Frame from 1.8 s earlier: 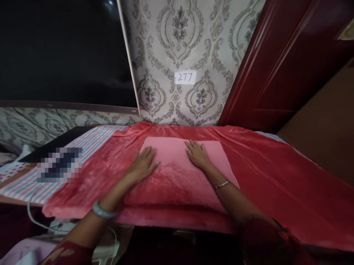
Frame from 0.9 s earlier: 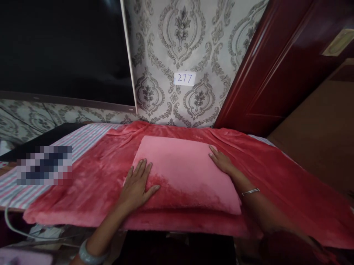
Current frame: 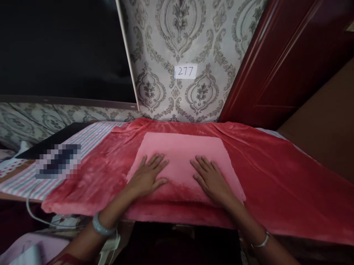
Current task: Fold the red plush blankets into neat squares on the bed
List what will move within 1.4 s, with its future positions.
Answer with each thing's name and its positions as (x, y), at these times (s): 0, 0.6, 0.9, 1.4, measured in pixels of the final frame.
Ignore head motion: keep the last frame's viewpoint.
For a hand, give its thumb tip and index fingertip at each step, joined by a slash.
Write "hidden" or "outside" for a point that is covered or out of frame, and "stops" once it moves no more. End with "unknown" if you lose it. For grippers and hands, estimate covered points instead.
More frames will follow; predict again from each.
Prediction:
left hand: (167, 180)/(169, 162) (165, 156)/(167, 143) (182, 147)/(181, 138) (179, 143)/(176, 135)
right hand: (195, 174)/(190, 162) (194, 175)/(190, 162) (194, 174)/(189, 162) (191, 142)/(191, 135)

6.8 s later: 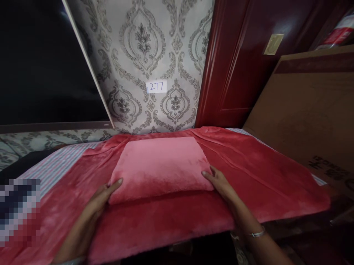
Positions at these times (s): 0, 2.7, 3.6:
pinkish-red plush blanket: (161, 166) (162, 175) (162, 175)
right hand: (202, 171)/(201, 164) (169, 145)/(171, 138) (176, 151)/(179, 145)

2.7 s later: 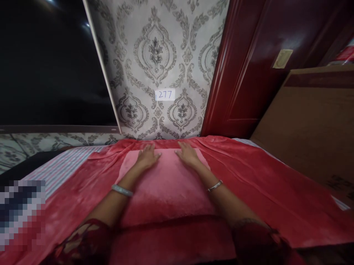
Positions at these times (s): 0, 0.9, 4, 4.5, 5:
pinkish-red plush blanket: (167, 183) (167, 183) (164, 190) (161, 186) (166, 186)
right hand: (175, 153)/(177, 145) (182, 159)/(185, 152) (207, 175)/(208, 170) (208, 173)/(200, 163) (209, 175)/(203, 166)

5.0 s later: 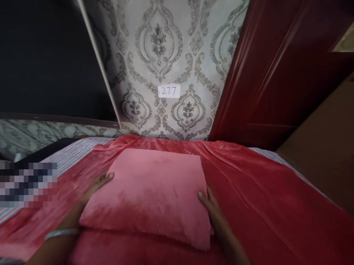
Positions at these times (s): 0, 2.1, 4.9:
pinkish-red plush blanket: (154, 191) (148, 192) (148, 197)
left hand: (117, 175)/(118, 173) (95, 198)/(102, 189) (104, 183)/(104, 185)
right hand: (200, 191)/(199, 177) (203, 216)/(207, 202) (197, 202)/(199, 187)

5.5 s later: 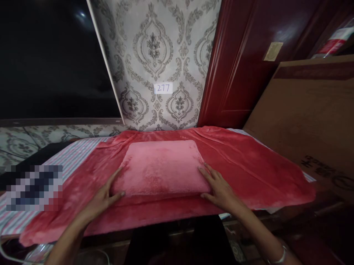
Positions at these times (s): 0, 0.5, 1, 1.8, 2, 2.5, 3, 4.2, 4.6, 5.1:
pinkish-red plush blanket: (163, 168) (163, 163) (164, 172) (162, 170) (162, 162) (161, 163) (161, 171) (162, 170) (161, 179) (163, 184)
right hand: (204, 191)/(198, 168) (205, 130)/(199, 127) (210, 181)/(203, 173) (208, 150)/(206, 146) (210, 128)/(210, 123) (212, 126)/(214, 121) (213, 163)/(211, 161) (201, 175)/(200, 163) (209, 185)/(204, 172) (212, 158)/(207, 158)

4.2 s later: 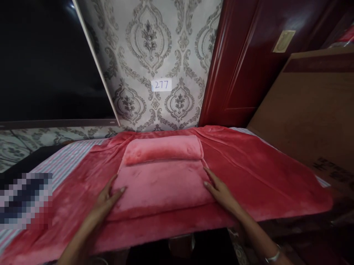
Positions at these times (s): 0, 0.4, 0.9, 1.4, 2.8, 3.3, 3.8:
pinkish-red plush blanket: (161, 175) (160, 188) (162, 192) (162, 182) (166, 163) stops
left hand: (123, 186)/(118, 176) (108, 204)/(110, 185) unknown
right hand: (204, 182)/(203, 168) (214, 197)/(208, 180) (217, 164)/(211, 162) (193, 146)/(195, 153) (185, 131)/(185, 133) (188, 129)/(188, 129) (185, 133)/(187, 134)

